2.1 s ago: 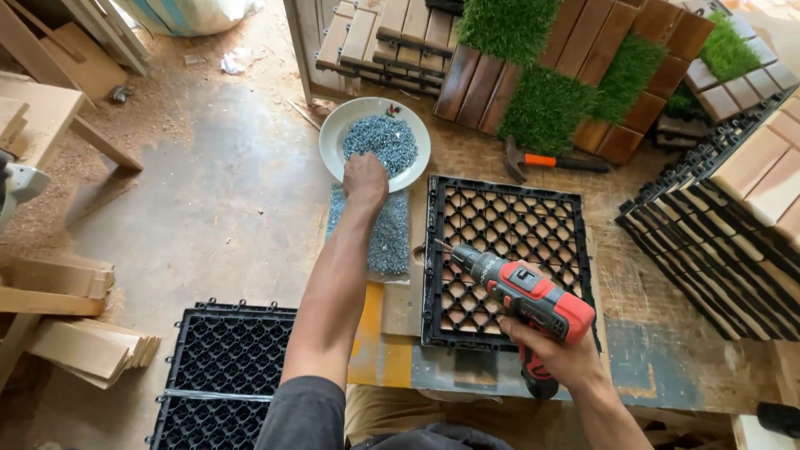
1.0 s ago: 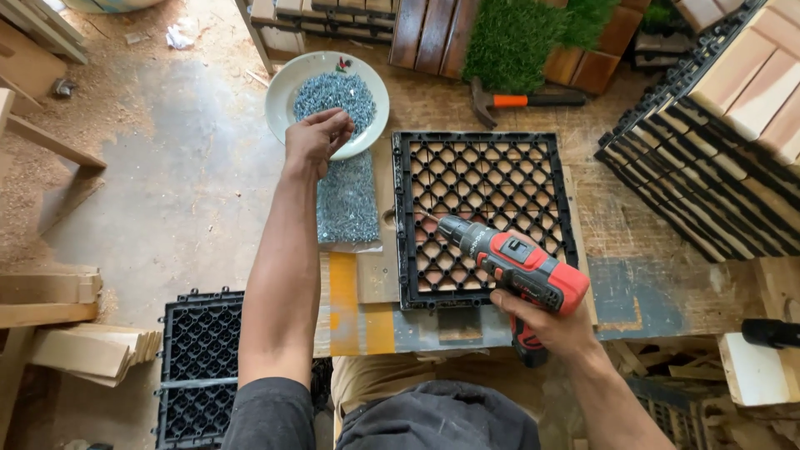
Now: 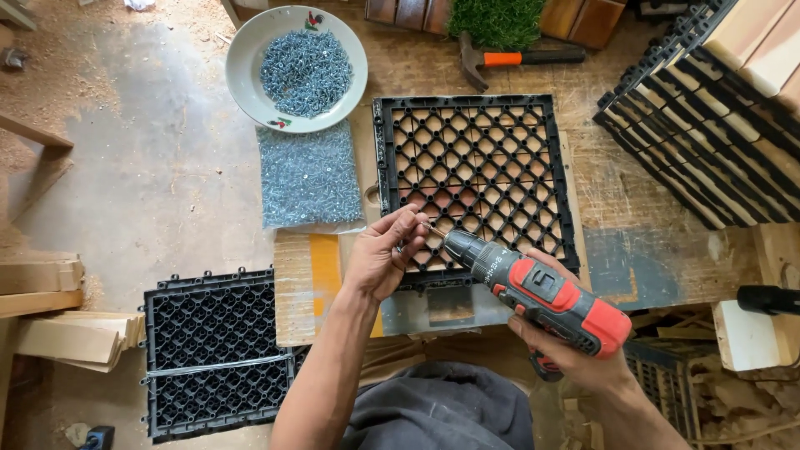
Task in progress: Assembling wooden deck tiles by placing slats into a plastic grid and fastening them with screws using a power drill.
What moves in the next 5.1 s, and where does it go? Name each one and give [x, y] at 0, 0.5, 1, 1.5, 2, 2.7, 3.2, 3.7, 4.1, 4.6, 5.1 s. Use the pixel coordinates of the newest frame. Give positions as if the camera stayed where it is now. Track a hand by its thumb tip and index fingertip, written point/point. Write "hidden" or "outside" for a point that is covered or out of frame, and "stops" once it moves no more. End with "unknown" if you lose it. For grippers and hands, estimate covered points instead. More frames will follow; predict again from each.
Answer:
red and black cordless drill: [545, 294] [541, 292] [546, 315] [505, 226] [455, 204] [450, 234] [545, 265] [540, 271] [536, 274] [543, 293] [474, 191]
handful of small silver screws: [404, 243] [405, 238] [410, 263] [374, 250] [365, 242] [362, 240] [387, 229] [407, 232] [396, 239] [413, 253] [363, 229]
left hand: [410, 217]/[416, 207] [406, 228]/[409, 218] [415, 255]/[416, 258] [372, 247]/[378, 232] [365, 241]/[374, 223] [361, 237]/[368, 218] [388, 231]/[392, 211] [406, 221]/[408, 213] [395, 224]/[400, 220] [411, 252]/[417, 248] [363, 226]/[373, 208]
right hand: [514, 321]/[530, 255] [512, 323]/[525, 254] [538, 346]/[529, 274] [506, 269]/[482, 197] [477, 243]/[427, 194] [461, 257]/[414, 204] [519, 299]/[529, 232] [515, 306]/[527, 237] [508, 309]/[514, 242] [537, 322]/[516, 247] [474, 228]/[450, 168]

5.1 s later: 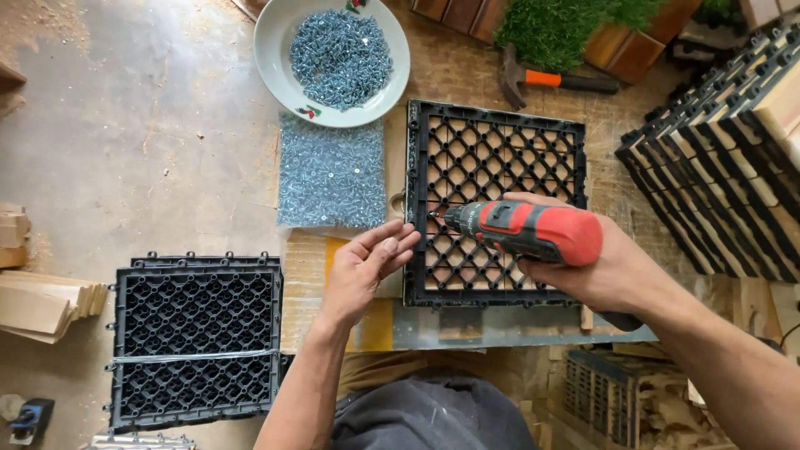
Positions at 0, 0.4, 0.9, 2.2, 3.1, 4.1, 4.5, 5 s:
red and black cordless drill: [528, 230] [502, 200] [489, 234] [574, 313] [501, 166] [591, 240] [611, 283] [613, 298]
handful of small silver screws: [391, 245] [387, 243] hidden [448, 252] hidden hidden hidden [487, 225]
left hand: [395, 243]/[403, 222] [390, 240]/[397, 214] [393, 239]/[395, 229] [447, 234]/[456, 242] [417, 241]/[424, 209] [438, 231]/[451, 198] [466, 228]/[470, 204] [478, 213]/[481, 206]
right hand: [525, 269]/[502, 201] [518, 235]/[468, 186] [506, 240]/[454, 196] [556, 344]/[567, 269] [511, 211]/[473, 150] [566, 279]/[566, 215] [580, 308]/[587, 285] [581, 322]/[593, 270]

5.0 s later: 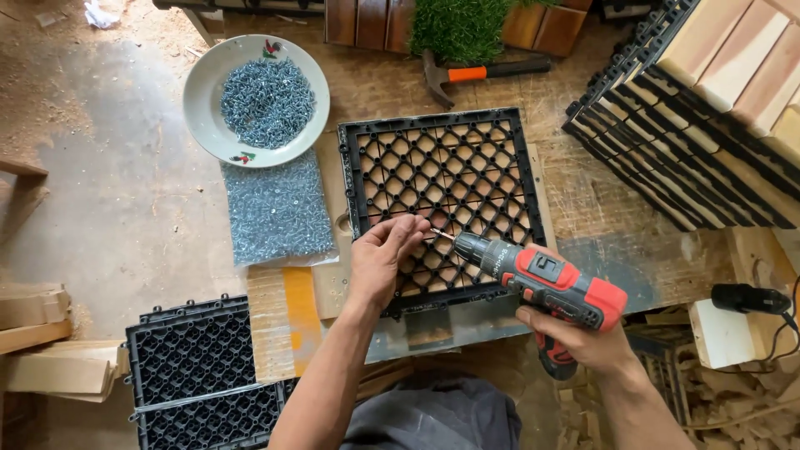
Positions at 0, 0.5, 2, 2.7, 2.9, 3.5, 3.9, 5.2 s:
red and black cordless drill: [550, 281] [558, 297] [565, 361] [532, 272] [525, 265] [515, 278] [581, 301] [519, 228]
handful of small silver screws: [422, 231] [433, 240] [450, 278] [409, 245] [411, 244] [418, 242] [421, 241] hidden
left hand: [409, 222]/[415, 214] [425, 240]/[415, 238] [446, 268]/[456, 272] [401, 237]/[423, 243] [399, 248]/[421, 242] [407, 237]/[410, 225] [416, 240]/[417, 233] [448, 248]/[401, 193]
right hand: [523, 311]/[528, 257] [529, 325]/[536, 278] [548, 395]/[558, 310] [526, 307]/[506, 246] [533, 302]/[496, 237] [529, 288]/[486, 242] [555, 330]/[568, 261] [507, 266]/[496, 216]

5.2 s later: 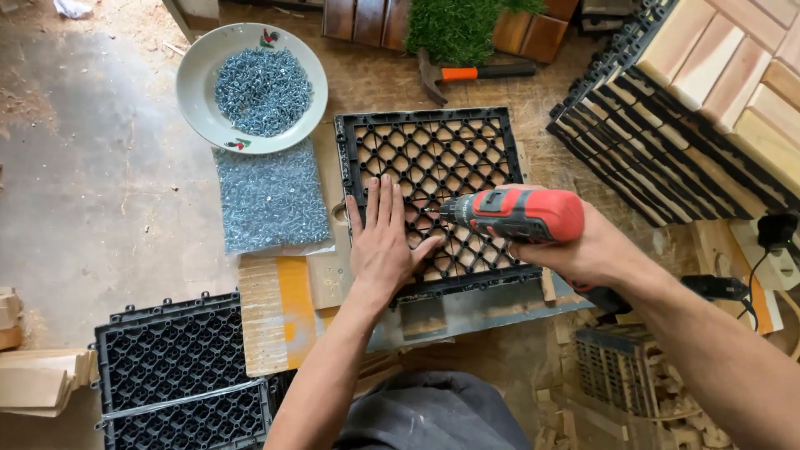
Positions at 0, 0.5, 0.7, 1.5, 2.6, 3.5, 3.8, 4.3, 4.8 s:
red and black cordless drill: [518, 215] [481, 187] [479, 183] [477, 159] [493, 247] [578, 288] [591, 328] [578, 319] [584, 308]
handful of small silver screws: hidden hidden hidden hidden [259, 100] [426, 225] [454, 255] [451, 254] [459, 249]
left hand: [443, 240]/[398, 186] [445, 239]/[398, 185] [443, 236]/[395, 181] [365, 194]/[365, 177] [257, 75]/[263, 79] [436, 210]/[433, 200] [465, 232]/[473, 235] [459, 230]/[467, 235] [468, 237]/[469, 252]
right hand: [506, 251]/[495, 204] [493, 222]/[453, 171] [501, 211]/[451, 178] [488, 207]/[454, 137] [467, 277]/[469, 262] [543, 312]/[549, 313] [559, 345]/[577, 288] [544, 335]/[562, 281] [571, 326]/[566, 263]

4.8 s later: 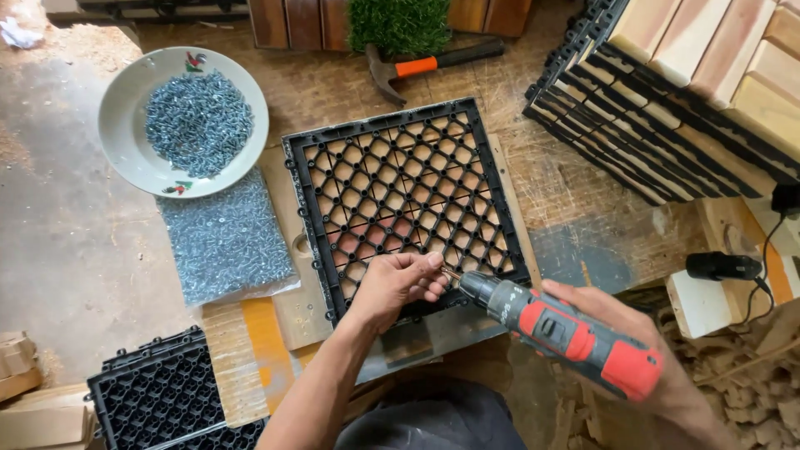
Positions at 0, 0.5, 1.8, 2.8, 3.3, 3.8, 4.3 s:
red and black cordless drill: [569, 335] [556, 245] [519, 240] [573, 315] [586, 329] [577, 229] [554, 191]
handful of small silver screws: [432, 271] [384, 238] [393, 222] [442, 257] [448, 257] [411, 217] [402, 213]
left hand: [440, 258]/[444, 273] [387, 229]/[394, 208] [397, 216]/[395, 202] [441, 222]/[450, 230] [457, 219]/[471, 230] [412, 209]/[418, 194] [410, 211]/[419, 194]
right hand: [555, 356]/[546, 284] [543, 288]/[527, 215] [520, 285]/[494, 229] [541, 343]/[561, 278] [563, 353]/[579, 281] [564, 272]/[551, 236] [555, 236]/[527, 181]

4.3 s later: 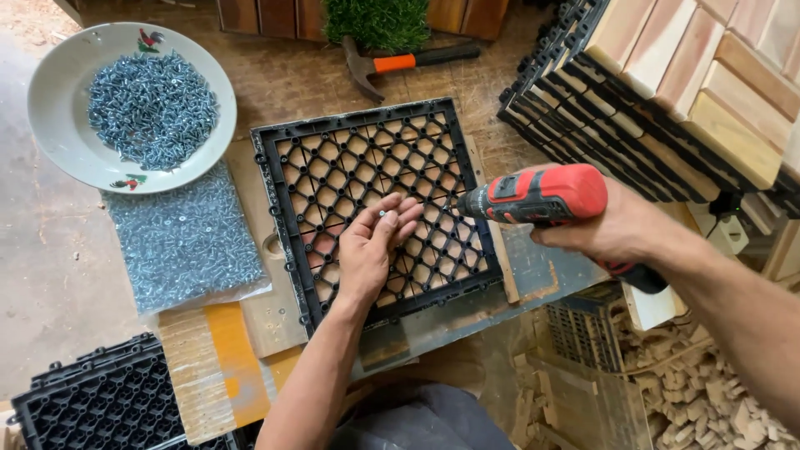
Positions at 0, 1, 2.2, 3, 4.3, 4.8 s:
red and black cordless drill: [538, 198] [554, 225] [537, 298] [487, 167] [528, 250] [519, 284]
handful of small silver screws: [385, 216] [392, 222] [411, 247] [357, 220] [368, 221] [372, 233]
left hand: [394, 215]/[401, 197] [393, 215]/[389, 199] [417, 227]/[426, 240] [359, 222]/[365, 189] [371, 203]/[370, 193] [370, 199]/[379, 204]
right hand: [538, 241]/[511, 187] [547, 273]/[530, 199] [527, 329]/[534, 257] [482, 216]/[489, 204] [506, 283]/[514, 284] [479, 323]/[490, 292]

